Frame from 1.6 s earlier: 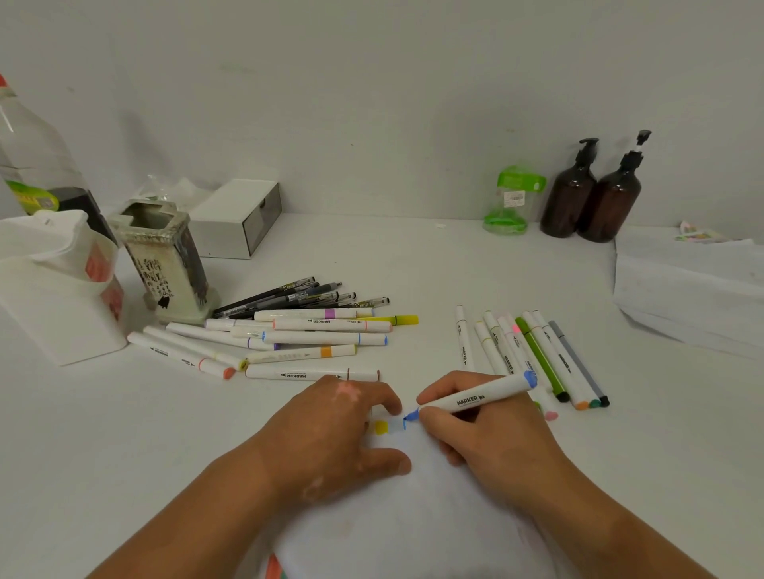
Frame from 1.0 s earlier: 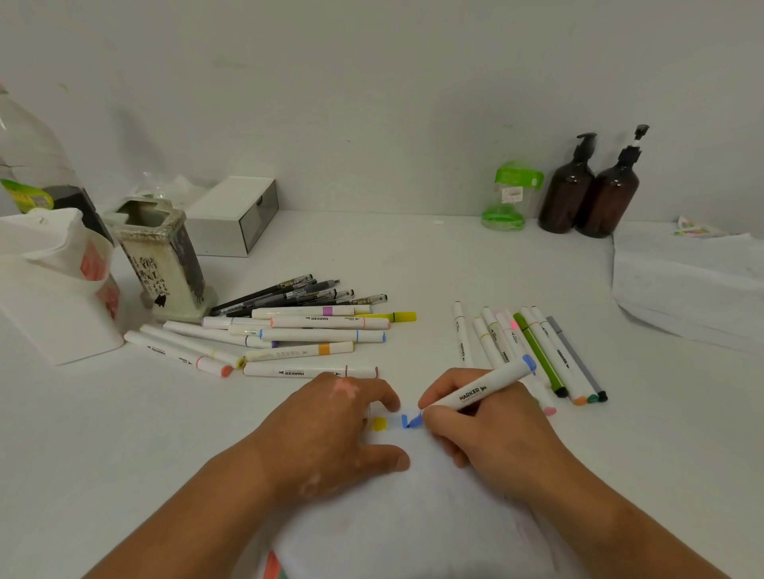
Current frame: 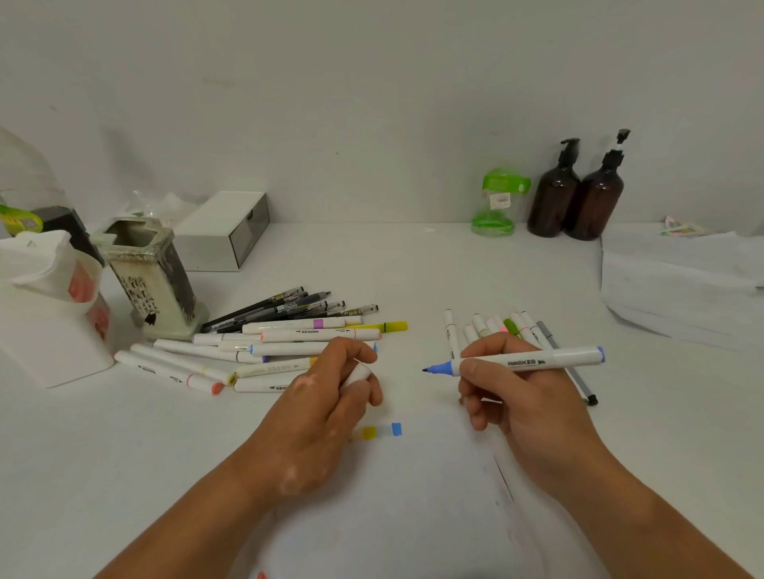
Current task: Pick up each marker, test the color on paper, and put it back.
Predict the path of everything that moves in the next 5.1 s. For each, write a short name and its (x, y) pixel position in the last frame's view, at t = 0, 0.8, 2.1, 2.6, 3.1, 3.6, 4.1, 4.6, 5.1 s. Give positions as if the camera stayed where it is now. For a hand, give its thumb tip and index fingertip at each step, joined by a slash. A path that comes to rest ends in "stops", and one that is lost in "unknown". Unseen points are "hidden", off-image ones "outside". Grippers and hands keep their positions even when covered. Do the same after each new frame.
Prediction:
white marker with periwinkle-blue ends: (516, 362) (473, 380) (583, 332) (584, 353) (586, 376) stops
white marker with brown ends: (272, 383) (272, 383) (272, 383) (272, 383) (272, 383) (290, 351) (410, 378) (413, 383) (440, 397)
left hand: (360, 380)/(378, 367) (401, 410)/(411, 394) (382, 402)/(392, 389) (384, 414)/(393, 412) (311, 469)/(299, 454) (319, 486)/(318, 444) (386, 425)/(390, 376) (386, 403)/(399, 396) (414, 440)/(406, 393)
right hand: (463, 369)/(461, 369) (437, 386)/(430, 384) (581, 333)/(580, 327) (581, 349)/(580, 380) (380, 385)/(368, 371) (372, 369)/(343, 347) (399, 392)/(404, 377) (404, 391)/(403, 383) (412, 392)/(424, 395)

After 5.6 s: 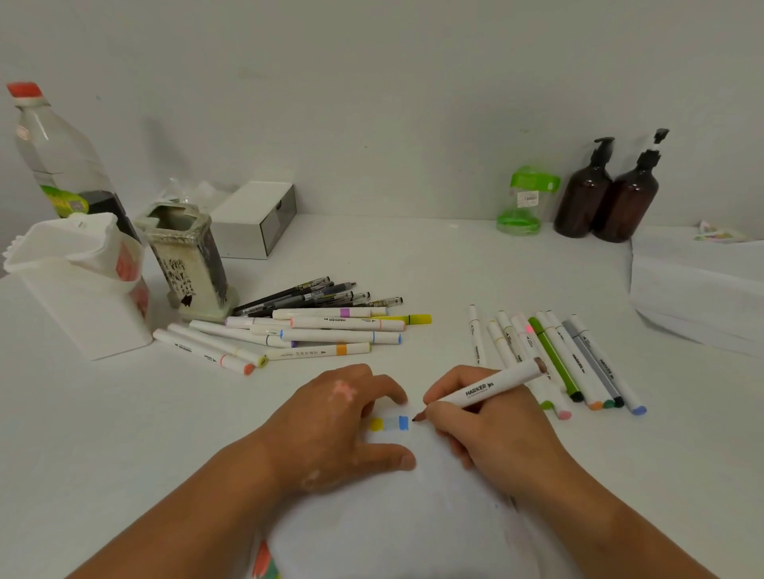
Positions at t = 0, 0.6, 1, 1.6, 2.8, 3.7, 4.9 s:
white marker with brown ends: (480, 392) (473, 397) (475, 394) (485, 388) (496, 368) (444, 378) hidden
left hand: (421, 463)/(411, 399) (420, 462)/(414, 401) (419, 461)/(412, 403) (420, 461)/(412, 397) (401, 390)/(418, 375) (382, 366)/(400, 363) (384, 402)/(376, 406)
right hand: (426, 408)/(426, 409) (424, 409)/(421, 407) (429, 409)/(426, 409) (437, 402)/(433, 405) (452, 383)/(445, 373) (496, 346)/(442, 361) (395, 340)/(389, 328)

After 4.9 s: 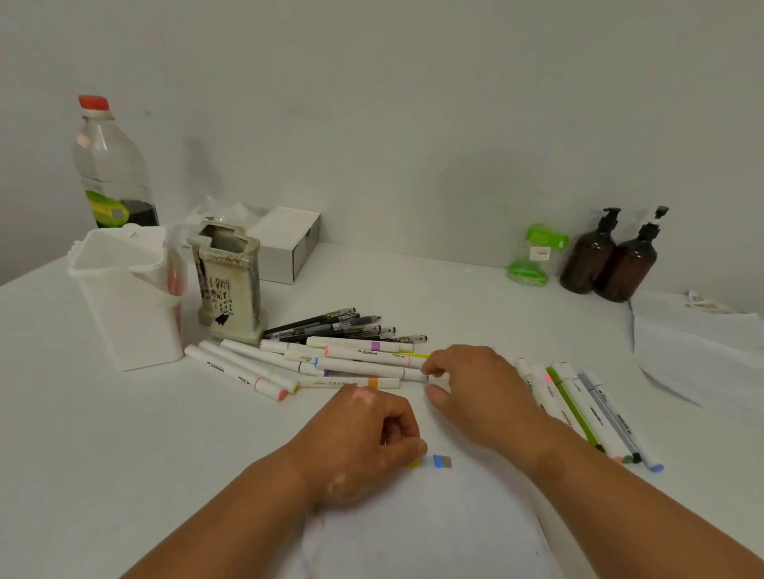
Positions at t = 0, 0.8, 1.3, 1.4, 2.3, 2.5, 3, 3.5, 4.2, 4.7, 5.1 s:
white marker with sky-blue ends: (370, 369) (430, 355) (498, 400) (494, 408) (513, 425) (548, 413) (510, 434) (506, 436) (512, 433) (562, 406) (568, 403)
left hand: (424, 441)/(416, 445) (417, 429)/(413, 434) (451, 433)/(466, 410) (433, 429)/(453, 412) (478, 462)/(468, 420) (471, 510)/(448, 430) (448, 503)/(436, 437) (448, 502)/(434, 436) (448, 502)/(435, 435) (400, 416)/(411, 392) (425, 409)/(427, 395)
right hand: (427, 379)/(419, 366) (464, 377)/(451, 361) (454, 417)/(450, 415) (474, 406)/(470, 404) (471, 430)/(472, 428) (504, 413)/(506, 422) (457, 446)/(456, 442) (457, 449)/(454, 445) (460, 450)/(457, 452) (496, 408)/(507, 413) (516, 404)/(508, 406)

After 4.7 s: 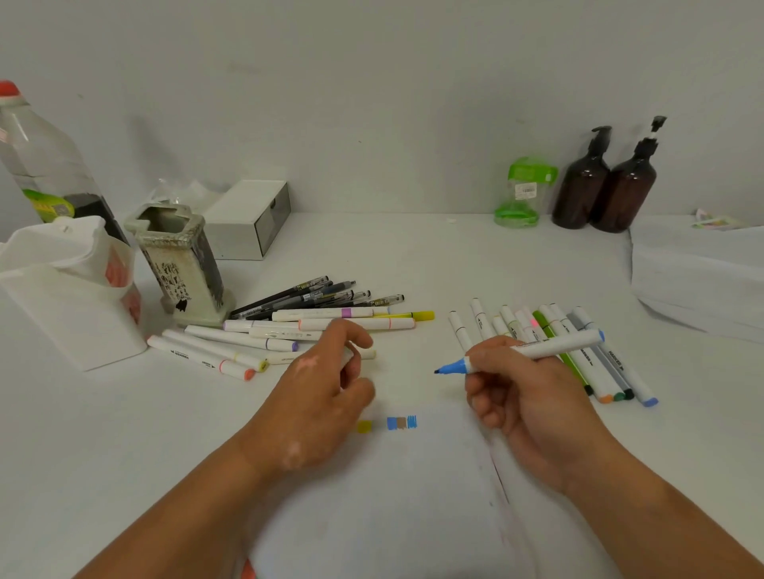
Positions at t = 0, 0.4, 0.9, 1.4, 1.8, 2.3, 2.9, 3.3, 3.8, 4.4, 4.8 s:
white marker with sky-blue ends: (525, 352) (548, 345) (507, 363) (504, 357) (454, 380) (461, 357) (476, 326) stops
white marker with peach-pink ends: (357, 324) (357, 324) (357, 324) (357, 324) (357, 324) (357, 324) (357, 324) (357, 324) (481, 317) (454, 378) (462, 378)
left hand: (366, 381)/(373, 356) (387, 372)/(390, 357) (404, 394)/(417, 384) (411, 393)/(417, 377) (374, 379)/(385, 359) (377, 373)/(379, 365) (381, 383)/(384, 382) (381, 383)/(381, 385) (386, 386)/(389, 387) (405, 401)/(414, 380) (427, 392)/(429, 389)
right hand: (464, 361)/(471, 366) (476, 355)/(470, 358) (429, 382)/(429, 370) (441, 378)/(428, 365) (497, 338)/(452, 363) (472, 360)/(473, 357) (420, 322)/(421, 314) (385, 316)/(378, 315) (455, 353)/(450, 334) (442, 386)/(434, 360) (431, 388)/(427, 375)

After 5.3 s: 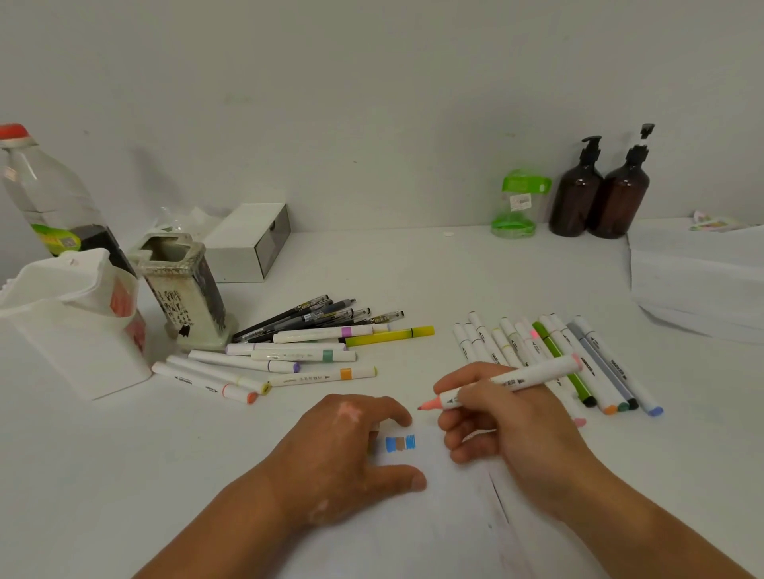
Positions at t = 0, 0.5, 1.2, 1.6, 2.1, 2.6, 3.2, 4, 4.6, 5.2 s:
white marker with peach-pink ends: (504, 383) (475, 403) (475, 406) (476, 403) (524, 365) (501, 376) (472, 391) (454, 367) (456, 353) (456, 353)
yellow highlighter with black end: (388, 335) (388, 335) (388, 335) (388, 335) (388, 335) (388, 335) (388, 335) (388, 335) (372, 337) (419, 338)
left hand: (438, 483)/(420, 412) (427, 480)/(414, 413) (427, 478)/(413, 415) (426, 482)/(411, 414) (366, 376)/(372, 360) (404, 414)/(420, 391) (411, 418)/(418, 397) (386, 399)/(389, 394) (383, 399)/(385, 406) (387, 403)/(388, 402)
right hand: (450, 392)/(436, 394) (419, 426)/(430, 425) (424, 434)/(431, 431) (428, 428)/(433, 430) (471, 373)/(469, 371) (460, 388)/(457, 385) (436, 399)/(431, 391) (457, 374)/(465, 368) (414, 329)/(403, 326) (442, 358)/(430, 343)

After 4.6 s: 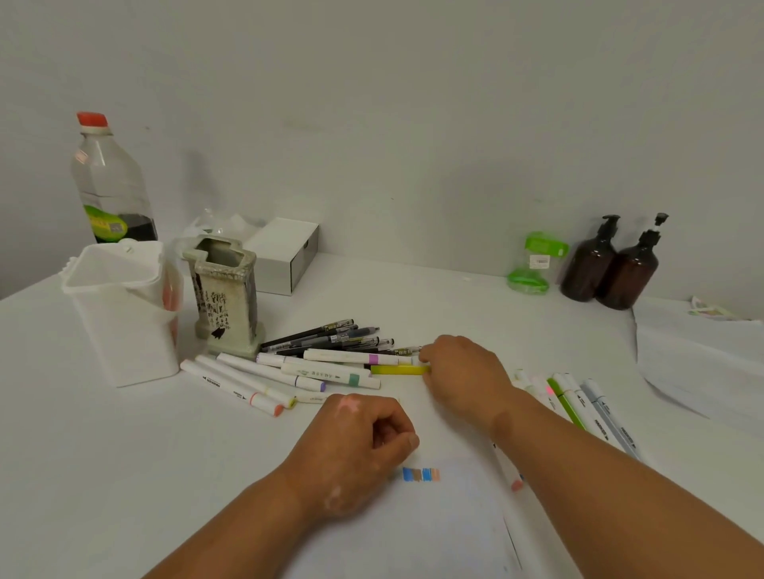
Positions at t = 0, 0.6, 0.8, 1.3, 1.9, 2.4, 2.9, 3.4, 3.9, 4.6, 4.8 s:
yellow highlighter with black end: (403, 369) (470, 380) (488, 412) (485, 438) (490, 445) (493, 457) (491, 461) (493, 459) (507, 451) (537, 423) (528, 429)
left hand: (415, 432)/(416, 440) (420, 437)/(421, 436) (449, 458)/(447, 429) (451, 446)/(465, 439) (463, 450)/(459, 447) (455, 519)/(439, 453) (449, 516)/(430, 451) (448, 516)/(431, 453) (447, 509)/(435, 444) (414, 430)/(427, 432) (419, 437)/(437, 437)
right hand: (438, 368)/(426, 362) (474, 401)/(465, 385) (463, 428)/(464, 414) (468, 451)/(462, 433) (457, 453)/(467, 444) (457, 464)/(455, 467) (457, 470)/(457, 476) (458, 467)/(458, 472) (471, 456)/(470, 465) (497, 420)/(505, 422) (506, 430)/(499, 427)

